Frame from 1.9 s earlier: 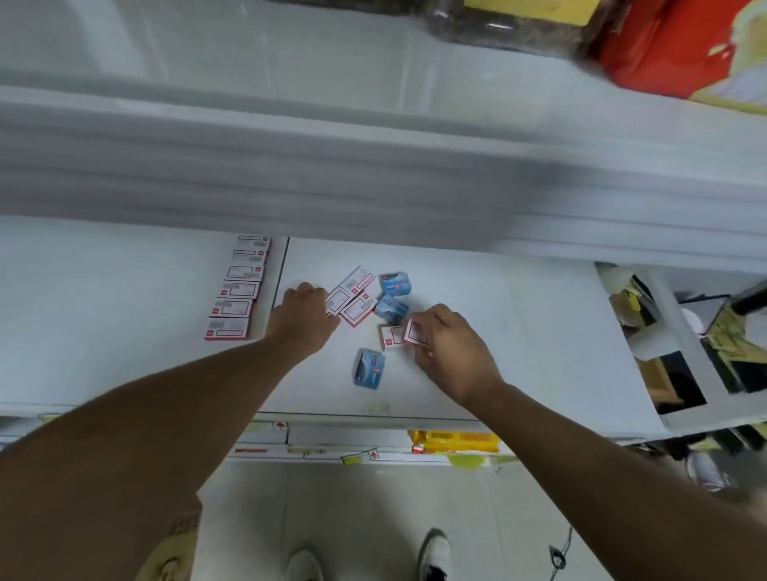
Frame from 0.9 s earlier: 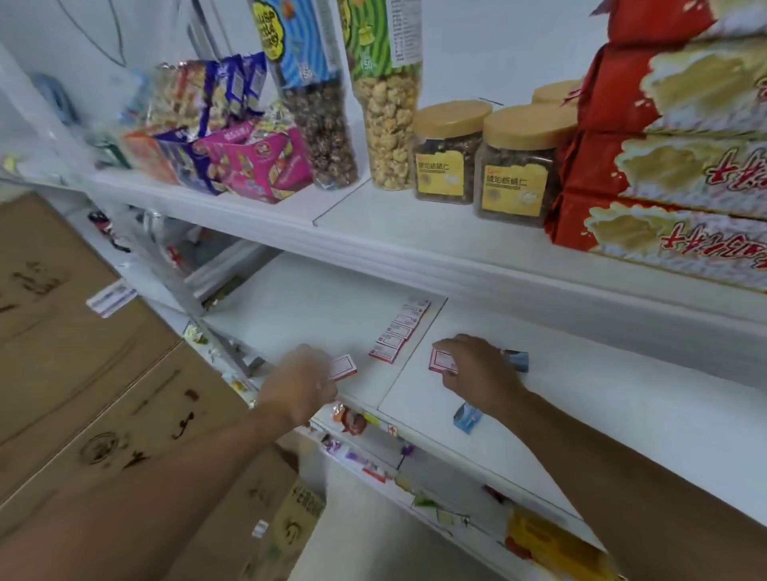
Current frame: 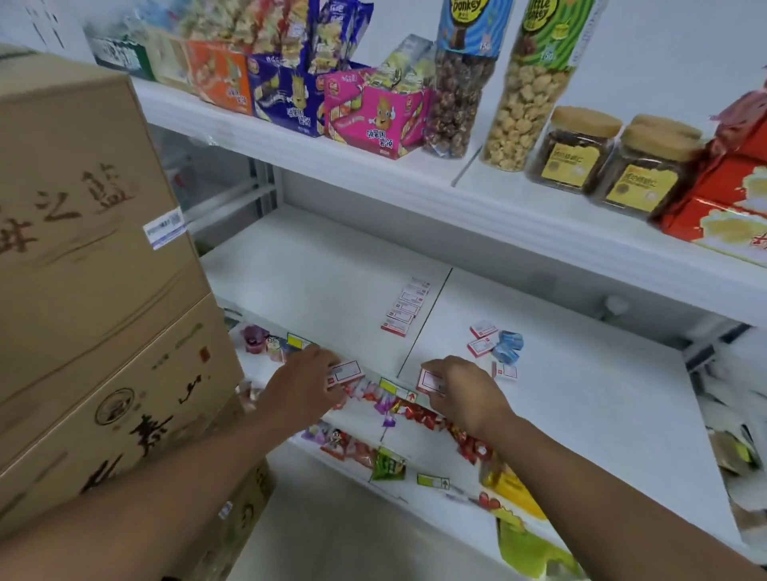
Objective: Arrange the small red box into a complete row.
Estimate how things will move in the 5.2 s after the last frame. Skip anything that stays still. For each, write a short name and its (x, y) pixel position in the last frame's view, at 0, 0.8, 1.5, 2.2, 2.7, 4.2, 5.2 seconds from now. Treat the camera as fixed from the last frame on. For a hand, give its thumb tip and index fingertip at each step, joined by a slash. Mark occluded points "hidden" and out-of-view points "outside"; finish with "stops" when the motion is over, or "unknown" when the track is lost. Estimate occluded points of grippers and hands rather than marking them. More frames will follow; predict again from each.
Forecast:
small red and white box: (344, 373) (390, 354) (388, 336) (385, 337) (385, 334) (387, 334) (397, 320)
small red and white box: (430, 382) (453, 366) (451, 373) (428, 380) (384, 358) (385, 350) (395, 332)
left hand: (343, 383)/(340, 362) (380, 367)/(381, 348) (381, 344)/(383, 327) (373, 346)/(382, 326) (333, 346)/(338, 335) (373, 321)/(371, 318) (386, 294)/(397, 299)
right hand: (435, 396)/(424, 367) (461, 376)/(453, 348) (457, 379)/(450, 366) (423, 381)/(422, 368) (381, 357)/(381, 341) (405, 332)/(411, 328) (414, 309)/(407, 304)

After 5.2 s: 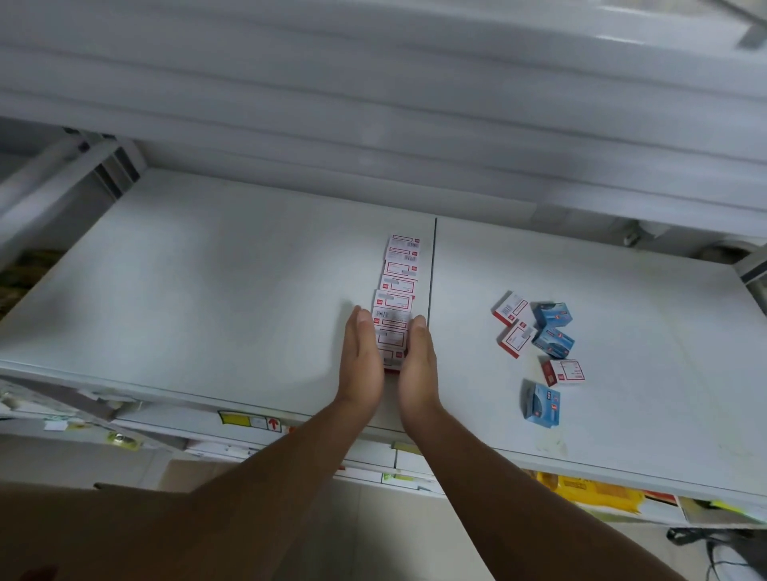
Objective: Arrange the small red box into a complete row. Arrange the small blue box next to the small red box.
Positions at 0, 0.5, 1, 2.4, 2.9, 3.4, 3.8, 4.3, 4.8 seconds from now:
small red and white box: (516, 338) (516, 338) (516, 338) (516, 338) (516, 338) (516, 338) (503, 333) (453, 356) (439, 357)
small red and white box: (511, 308) (511, 308) (511, 308) (511, 308) (511, 308) (511, 308) (511, 308) (511, 308) (495, 308)
left hand: (368, 312)/(382, 305) (363, 303)/(372, 298) (419, 306)/(404, 276) (548, 462)/(523, 397) (594, 383)/(565, 340) (562, 359)/(534, 341) (530, 350)/(509, 335) (472, 375)/(455, 356) (456, 376)/(440, 356)
right hand: (418, 324)/(402, 311) (423, 315)/(404, 312) (489, 319)/(487, 300) (762, 491)/(739, 418) (740, 426)/(715, 371) (675, 399)/(648, 368) (667, 398)/(643, 371) (561, 334)/(543, 312) (515, 321)/(486, 300)

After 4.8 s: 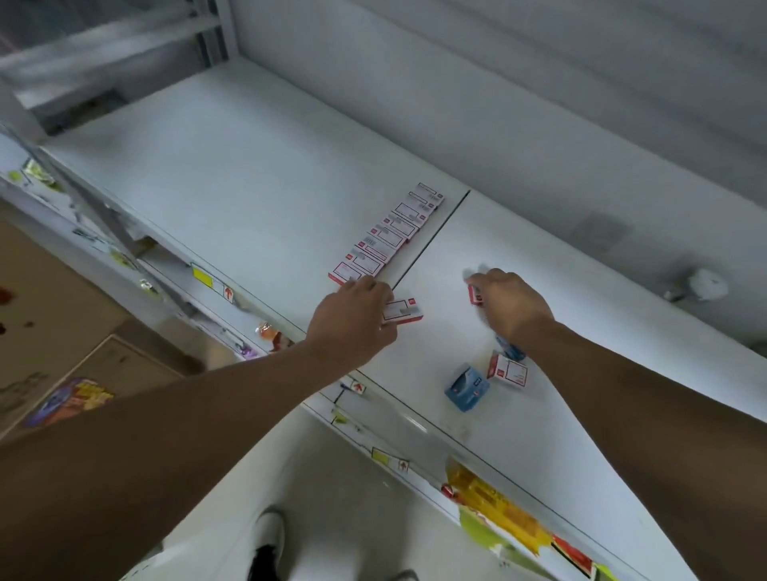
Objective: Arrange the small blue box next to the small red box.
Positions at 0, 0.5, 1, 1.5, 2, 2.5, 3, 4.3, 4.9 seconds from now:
small red and white box: (401, 311) (391, 287) (376, 295) (388, 298) (363, 326) (307, 380) (205, 379) (295, 336) (310, 301)
small red and white box: (477, 290) (481, 295) (465, 324) (476, 346) (480, 370) (463, 390) (387, 403) (391, 361) (366, 356)
left hand: (396, 322)/(391, 299) (381, 300)/(377, 273) (361, 307)/(363, 273) (370, 309)/(376, 275) (351, 356)/(343, 315) (296, 418)/(288, 368) (188, 412)/(187, 363) (280, 351)/(288, 320) (302, 308)/(316, 280)
right hand: (487, 308)/(470, 278) (519, 323)/(477, 278) (490, 363)/(466, 315) (491, 370)/(473, 337) (499, 392)/(482, 347) (480, 417)/(457, 363) (400, 443)/(379, 380) (394, 385)/(387, 334) (360, 373)/(360, 338)

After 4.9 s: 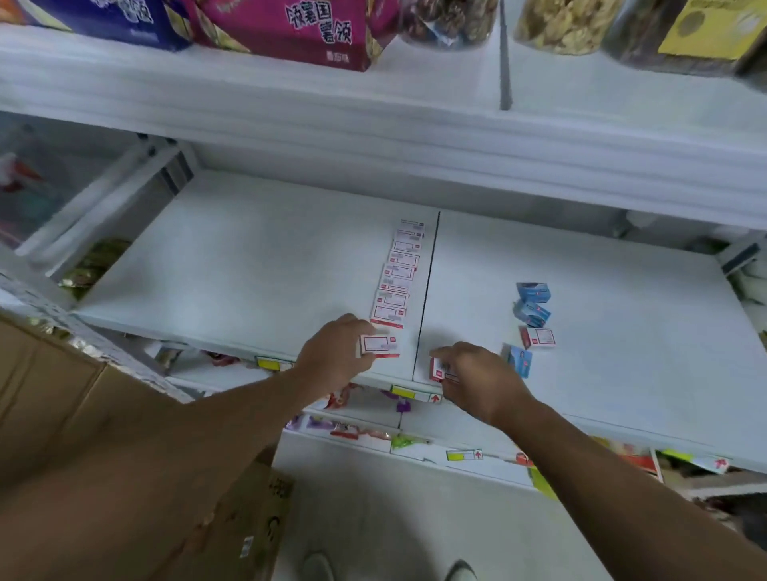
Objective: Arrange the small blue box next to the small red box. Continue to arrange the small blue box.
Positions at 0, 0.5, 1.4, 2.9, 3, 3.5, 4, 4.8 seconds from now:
small red and white box: (387, 316) (387, 316) (387, 316) (387, 316) (387, 316) (387, 312) (387, 304) (397, 302)
small red and white box: (379, 345) (384, 340) (381, 338) (383, 335) (383, 334) (383, 327) (385, 319) (396, 312)
small red and white box: (440, 369) (421, 374) (374, 363) (380, 354) (381, 352) (382, 345) (385, 336) (388, 327)
left hand: (376, 353)/(375, 328) (380, 349)/(383, 323) (315, 369)/(321, 369) (357, 317)/(357, 315) (357, 316)/(357, 310) (361, 303)/(362, 295) (366, 292)/(370, 285) (385, 278)/(381, 270)
right hand: (446, 382)/(431, 357) (425, 382)/(411, 357) (375, 371)/(375, 361) (408, 322)/(406, 321) (405, 319)/(403, 316) (401, 300)/(401, 295) (403, 297)/(407, 286) (424, 287)/(445, 271)

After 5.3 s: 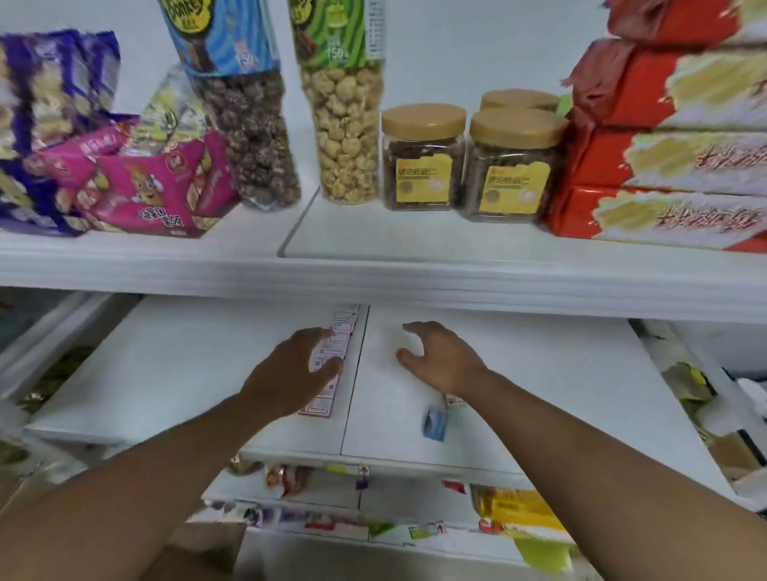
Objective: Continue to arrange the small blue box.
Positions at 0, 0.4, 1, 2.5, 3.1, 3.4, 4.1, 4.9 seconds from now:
thicker small red and white box: (453, 399) (453, 399) (453, 399) (455, 404) (454, 405) (462, 394) (490, 416) (482, 428)
small blue box: (435, 423) (435, 423) (435, 423) (389, 429) (341, 456) (331, 422) (389, 425) (385, 377)
left hand: (339, 354)/(331, 327) (362, 373)/(349, 338) (386, 430)/(373, 386) (400, 439)/(381, 418) (349, 466)/(335, 439) (336, 434)/(326, 404) (394, 435)/(389, 408) (388, 388)/(386, 379)
right hand: (398, 350)/(407, 322) (431, 364)/(430, 330) (476, 436)/(478, 392) (459, 412)/(444, 385) (467, 408)/(456, 400) (463, 396)/(465, 389) (498, 424)/(485, 402) (488, 439)/(475, 426)

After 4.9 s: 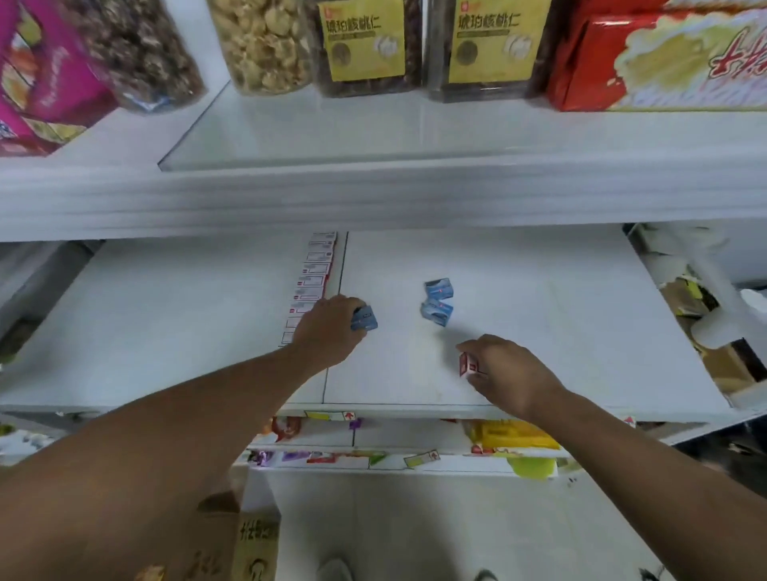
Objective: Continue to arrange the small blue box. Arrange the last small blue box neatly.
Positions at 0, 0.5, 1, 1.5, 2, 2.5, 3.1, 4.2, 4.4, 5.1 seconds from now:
thicker small red and white box: (469, 364) (436, 371) (370, 346) (353, 352) (356, 348) (356, 348) (355, 339) (353, 328) stops
small blue box: (363, 319) (368, 323) (361, 322) (361, 322) (361, 322) (361, 322) (361, 321) (354, 311) stops
left hand: (367, 330)/(364, 321) (363, 336)/(372, 307) (307, 354)/(303, 319) (296, 381)/(294, 348) (314, 386)/(309, 362) (326, 341)/(331, 327) (332, 318)/(349, 315) (335, 304)/(358, 308) (336, 304)/(358, 306) (340, 307)/(338, 294)
right hand: (475, 375)/(461, 363) (443, 384)/(434, 380) (371, 354)/(367, 335) (357, 357)/(351, 337) (387, 369)/(396, 355) (381, 332)/(388, 325) (368, 316)/(367, 315) (360, 301)/(359, 304) (362, 298)/(356, 304) (377, 303)/(386, 293)

